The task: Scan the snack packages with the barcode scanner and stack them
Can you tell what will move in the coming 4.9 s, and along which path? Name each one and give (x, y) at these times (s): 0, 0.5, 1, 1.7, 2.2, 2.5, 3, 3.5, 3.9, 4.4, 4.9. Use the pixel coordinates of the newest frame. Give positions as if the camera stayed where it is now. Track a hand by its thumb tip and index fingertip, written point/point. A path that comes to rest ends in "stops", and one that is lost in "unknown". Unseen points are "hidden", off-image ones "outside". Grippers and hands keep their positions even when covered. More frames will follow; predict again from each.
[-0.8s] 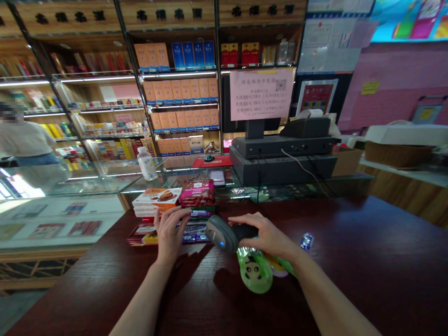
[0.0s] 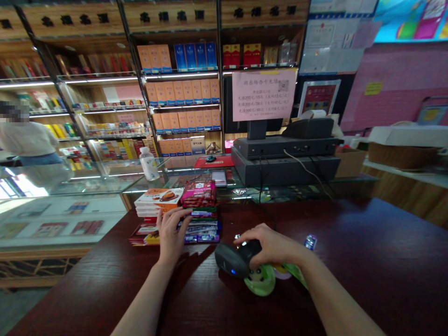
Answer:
black barcode scanner: (236, 259) (239, 258) (226, 275) stops
purple candy stick pack: (201, 214) (202, 212) (218, 220) (212, 217) (197, 223) (187, 228) (183, 233) (183, 232) (183, 232) (191, 231) hidden
left hand: (189, 217)/(191, 213) (193, 217)/(192, 214) (207, 222)/(206, 221) (200, 221)/(202, 213) (186, 225)/(190, 217) (176, 231)/(182, 223) (173, 239)/(180, 228) (172, 238)/(178, 228) (171, 241)/(177, 230) (176, 234)/(183, 224) (208, 222)/(214, 217)
right hand: (251, 267)/(234, 246) (243, 246)/(233, 236) (231, 222)/(228, 217) (222, 223)/(219, 218) (208, 226)/(203, 220) (197, 231)/(193, 226) (194, 234)/(191, 232) (194, 232)/(192, 233) (195, 235)/(193, 233) (206, 225)/(202, 225) (242, 219)/(237, 220)

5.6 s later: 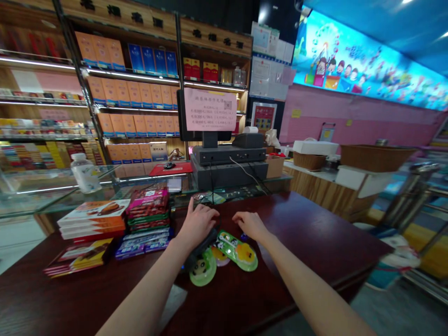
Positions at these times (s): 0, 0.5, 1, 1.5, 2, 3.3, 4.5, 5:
purple candy stick pack: (246, 231) (247, 230) (245, 229) (235, 222) (206, 214) (177, 221) stops
left hand: (214, 221)/(218, 218) (247, 237)/(241, 230) (241, 234)/(241, 227) (225, 221)/(226, 219) (195, 215)/(197, 212) (165, 227)/(167, 224) (166, 226)/(169, 217) (168, 229)/(169, 220)
right hand: (240, 221)/(233, 221) (249, 222)/(242, 221) (252, 223)/(244, 221) (244, 229)/(235, 219) (216, 219)/(211, 210) (188, 223)/(186, 219) (188, 222)/(186, 216) (189, 222)/(186, 215)

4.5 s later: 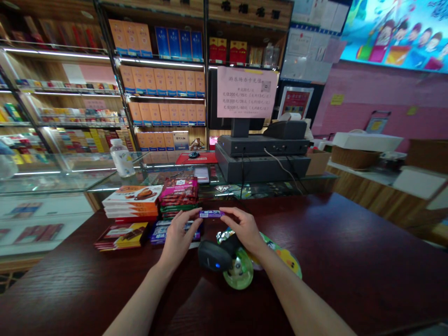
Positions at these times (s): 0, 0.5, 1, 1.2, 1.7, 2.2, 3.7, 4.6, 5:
black barcode scanner: (217, 256) (217, 256) (217, 256) (218, 255) (216, 249) (226, 220) (238, 220) (247, 221) (247, 221)
purple candy stick pack: (211, 214) (211, 215) (203, 211) (200, 210) (198, 209) (196, 208) (197, 208) (204, 212) (210, 216)
left hand: (200, 219)/(201, 210) (202, 223)/(202, 213) (194, 217)/(192, 211) (192, 215)/(188, 210) (189, 214)/(184, 210) (189, 214)/(183, 210) (189, 214)/(179, 213) (194, 216)/(183, 216) (200, 220)/(191, 220)
right hand: (222, 218)/(218, 210) (223, 217)/(219, 209) (228, 226)/(221, 217) (237, 242)/(225, 227) (231, 255)/(217, 240) (237, 233)/(228, 214) (251, 231)/(240, 214) (235, 211)/(228, 203) (222, 216)/(218, 210)

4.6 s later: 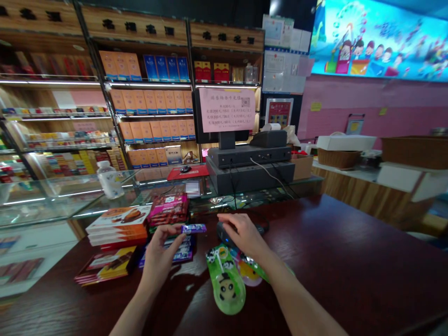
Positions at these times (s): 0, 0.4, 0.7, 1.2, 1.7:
purple candy stick pack: (193, 229) (199, 233) (199, 234) (179, 247) (177, 251)
left hand: (182, 235)/(172, 236) (189, 238)/(180, 240) (186, 241)/(186, 232) (168, 251)/(172, 245) (164, 259)/(172, 246)
right hand: (225, 225)/(217, 217) (212, 231)/(207, 225) (208, 239)/(206, 231) (189, 250)/(187, 244) (190, 253)/(188, 249)

